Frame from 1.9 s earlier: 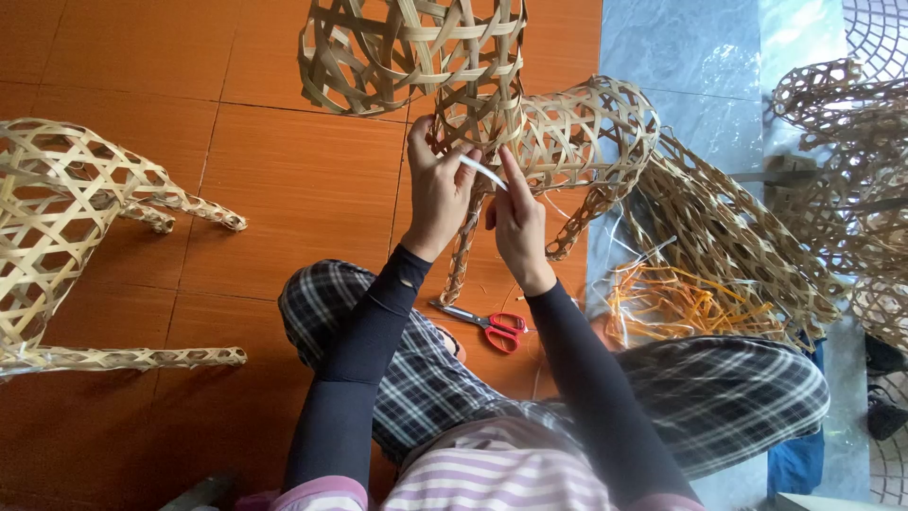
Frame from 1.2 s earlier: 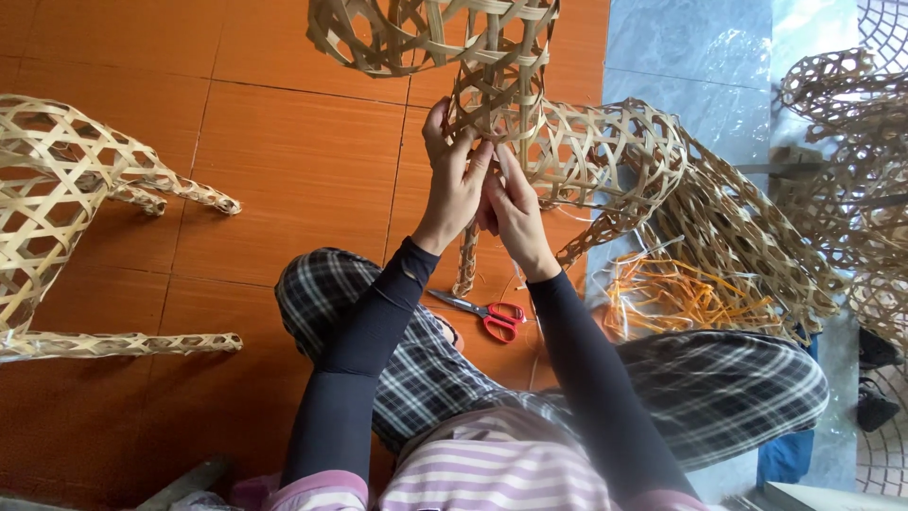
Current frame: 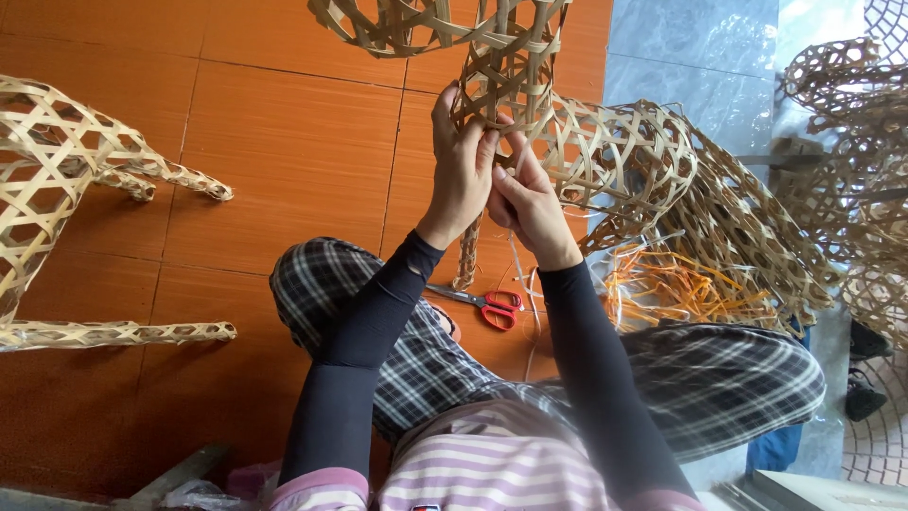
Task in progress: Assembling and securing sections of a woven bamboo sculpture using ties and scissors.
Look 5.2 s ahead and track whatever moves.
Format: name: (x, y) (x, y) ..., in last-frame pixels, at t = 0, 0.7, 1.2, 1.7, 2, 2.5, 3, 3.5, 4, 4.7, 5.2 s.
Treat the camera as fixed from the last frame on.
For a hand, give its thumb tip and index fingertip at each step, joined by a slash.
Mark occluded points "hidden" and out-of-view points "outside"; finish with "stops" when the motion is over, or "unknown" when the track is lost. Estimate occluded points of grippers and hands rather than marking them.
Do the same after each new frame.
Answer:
woven bamboo animal sculpture: (532, 102) (515, 88) (534, 80) (537, 76) (541, 77) (535, 81) (535, 83) (530, 81) (521, 81) (509, 72) (517, 79)
white plastic tie strip: (516, 263) (523, 136) (540, 129) (509, 130) hidden hidden hidden hidden (503, 170) (504, 230) (532, 233)
left hand: (493, 126)/(501, 122) (481, 117)/(488, 113) (506, 126)/(504, 110) (508, 131)/(505, 114) (505, 132)/(499, 115) (483, 134)/(494, 123) (478, 142)/(480, 127) (476, 163)/(477, 155) (497, 159)/(498, 162) (499, 160)/(494, 154) (492, 166)/(483, 167)
right hand: (499, 167)/(505, 122) (544, 173)/(539, 156) (573, 145)/(571, 131) (522, 119)/(533, 139) (514, 128)/(507, 124) (509, 125)/(504, 136) (513, 130)/(508, 133) (511, 132)/(506, 119) (512, 148)/(512, 107) (513, 147)/(509, 132) (499, 157)/(485, 131)

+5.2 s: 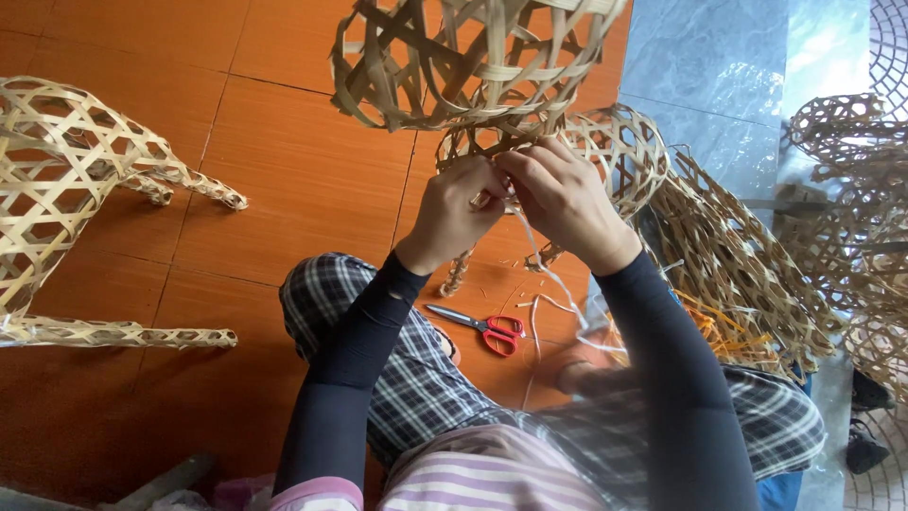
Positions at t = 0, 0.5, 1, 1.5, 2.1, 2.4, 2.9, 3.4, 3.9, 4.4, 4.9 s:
woven bamboo animal sculpture: (532, 114) (533, 123) (526, 125) (515, 122) (514, 123) (523, 127) stops
white plastic tie strip: (539, 258) (508, 260) (512, 270) (547, 277) (471, 277) (467, 272) (494, 277) (525, 243) (607, 246) (599, 227) (599, 223)
left hand: (503, 192)/(495, 192) (499, 190)/(497, 180) (490, 189)/(484, 189) (518, 204)/(495, 191) (515, 215)/(509, 207) (505, 206)/(513, 201) (501, 208)/(502, 189) (501, 193)/(509, 182) (503, 201)/(508, 191) (504, 195)/(508, 153) (495, 183)/(494, 156)
right hand: (512, 184)/(499, 159) (514, 196)/(506, 177) (539, 179)/(543, 173) (540, 170)/(543, 172) (532, 172)/(537, 177) (538, 183)/(547, 188) (523, 208)/(527, 196) (499, 227)/(510, 220) (521, 196)/(521, 184) (517, 203)/(515, 184) (517, 200)/(505, 189)

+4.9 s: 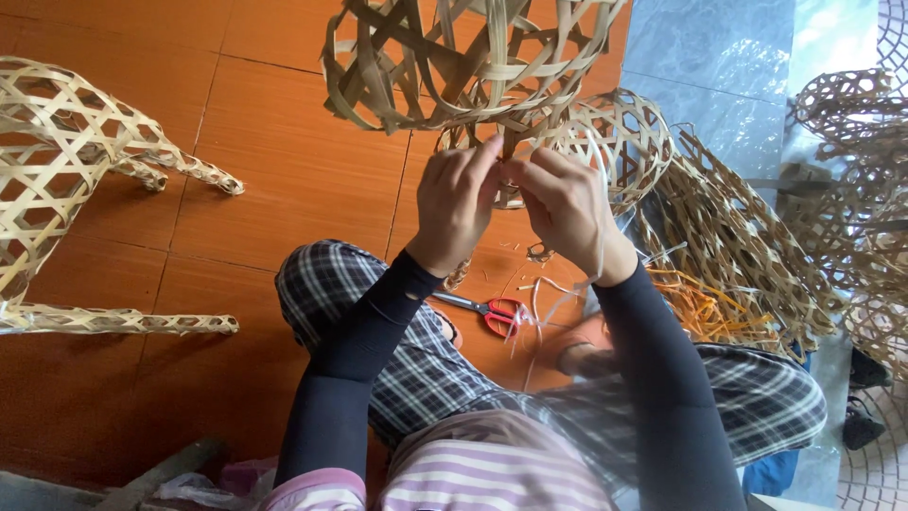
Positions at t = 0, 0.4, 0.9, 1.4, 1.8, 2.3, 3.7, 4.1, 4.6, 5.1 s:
woven bamboo animal sculpture: (528, 108) (528, 107) (524, 108) (519, 116) (499, 100) (488, 102) (489, 104) (488, 110) (474, 99) (454, 92)
red-handled scissors: (487, 309) (487, 309) (487, 309) (487, 309) (487, 309) (501, 297) (487, 199) (542, 269) (519, 292) (521, 309)
white plastic tie strip: (603, 206) (590, 200) (609, 198) (566, 240) (450, 259) (448, 275) (470, 325) (472, 342) (518, 367) (518, 367)
left hand: (495, 165)/(494, 136) (495, 174)/(474, 134) (489, 169)/(484, 139) (481, 178)/(491, 168) (482, 160)/(472, 159) (470, 162)/(462, 167) (449, 169)/(450, 168) (470, 183)/(458, 186) (465, 178)/(460, 171) (433, 157)/(423, 160)
right hand: (518, 182)/(505, 171) (510, 167)/(505, 161) (527, 165)/(530, 163) (492, 215)/(494, 192) (473, 298)/(466, 289) (513, 306)/(504, 279) (495, 224)/(481, 218) (519, 278)/(534, 263) (519, 302)/(527, 307) (694, 212)/(704, 207)

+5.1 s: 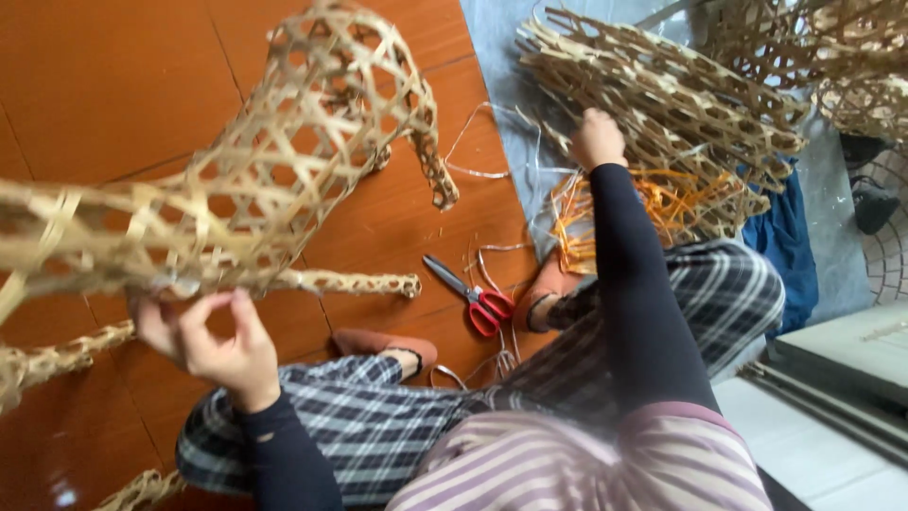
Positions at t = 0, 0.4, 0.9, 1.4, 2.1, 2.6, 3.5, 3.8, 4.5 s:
woven bamboo animal sculpture: (213, 213) (212, 221) (214, 218) (159, 225) (205, 198) (273, 142) (480, 143) (451, 160) (450, 156)
narrow woven bamboo leg piece: hidden (691, 127) (653, 84) (351, 296) (381, 332) (366, 353) (327, 312) (319, 308) (326, 301)
left hand: (238, 287)/(224, 301) (216, 292)/(199, 309) (232, 278)/(223, 287) (247, 281)/(257, 249) (288, 254)/(298, 253) (360, 278)/(352, 253) (418, 248)/(411, 234) (381, 245)/(373, 232) (386, 239)/(380, 227)
right hand: (581, 130)/(589, 120) (627, 111)/(633, 68) (579, 62)/(578, 56) (344, 309)/(332, 276) (340, 291)/(328, 271) (367, 173)/(373, 107) (481, 191)/(486, 161) (457, 205)/(460, 170) (462, 201)/(466, 169)

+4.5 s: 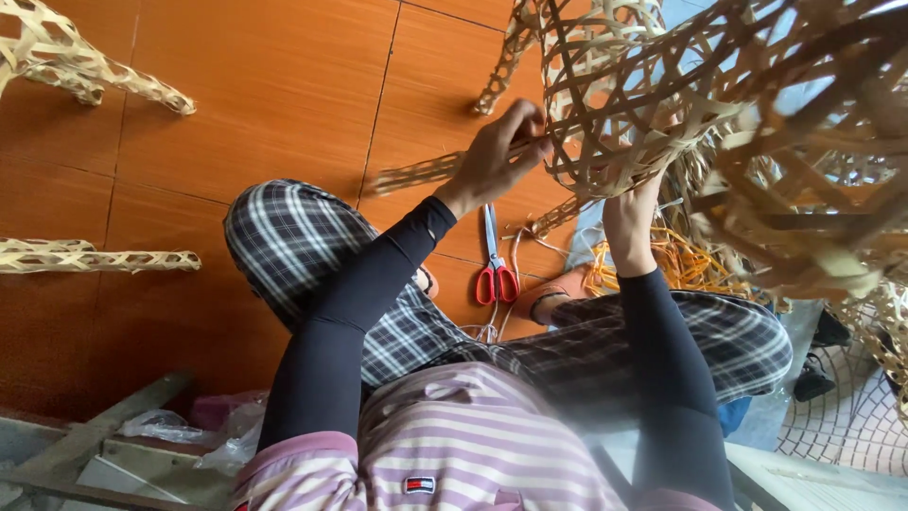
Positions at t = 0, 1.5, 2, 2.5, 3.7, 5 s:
woven bamboo animal sculpture: (653, 106) (643, 80) (644, 93) (664, 92) (640, 57) (634, 123)
narrow woven bamboo leg piece: (447, 166) (413, 135) (395, 121) (432, 166) (436, 194) (489, 186)
left hand: (552, 143)/(540, 131) (550, 135)/(546, 115) (570, 131)/(544, 91) (570, 145)/(552, 130) (549, 151)/(527, 155) (523, 141)/(524, 146)
right hand: (614, 157)/(637, 132) (633, 138)/(670, 107) (625, 149)/(642, 121) (638, 152)/(672, 119) (650, 158)/(680, 102) (590, 162)/(677, 91)

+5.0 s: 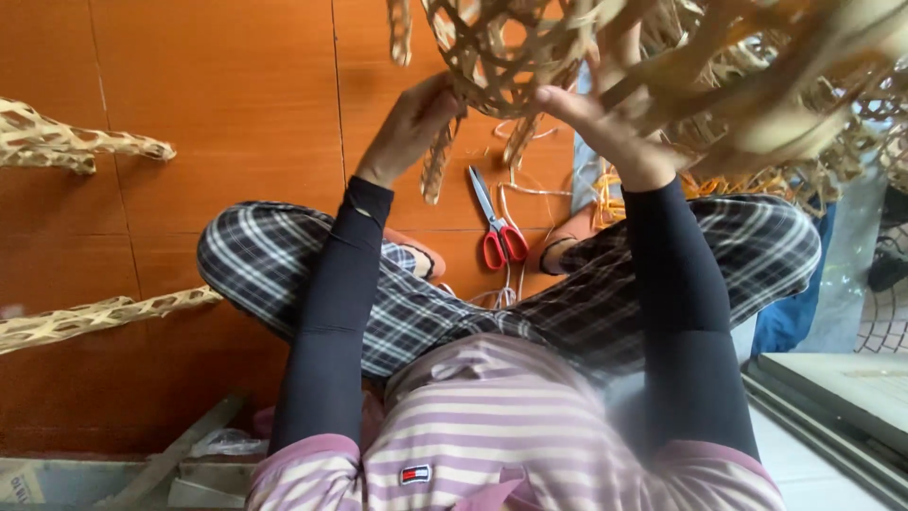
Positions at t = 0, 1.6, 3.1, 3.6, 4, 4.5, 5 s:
woven bamboo animal sculpture: (567, 43) (536, 55) outside outside (521, 11) (530, 61) (544, 59)
narrow woven bamboo leg piece: (440, 153) (422, 104) hidden hidden hidden hidden hidden
left hand: (457, 96)/(466, 101) (413, 58)/(448, 62) (428, 64)/(447, 103) (421, 69)/(426, 109) (421, 55)/(428, 95) (409, 47)/(426, 86) (412, 47)/(430, 89)
right hand: (533, 99)/outside (539, 107)/(518, 84) outside (470, 131)/(565, 76) (494, 114)/(529, 88) (541, 108)/(589, 49) (483, 96)/(493, 61)

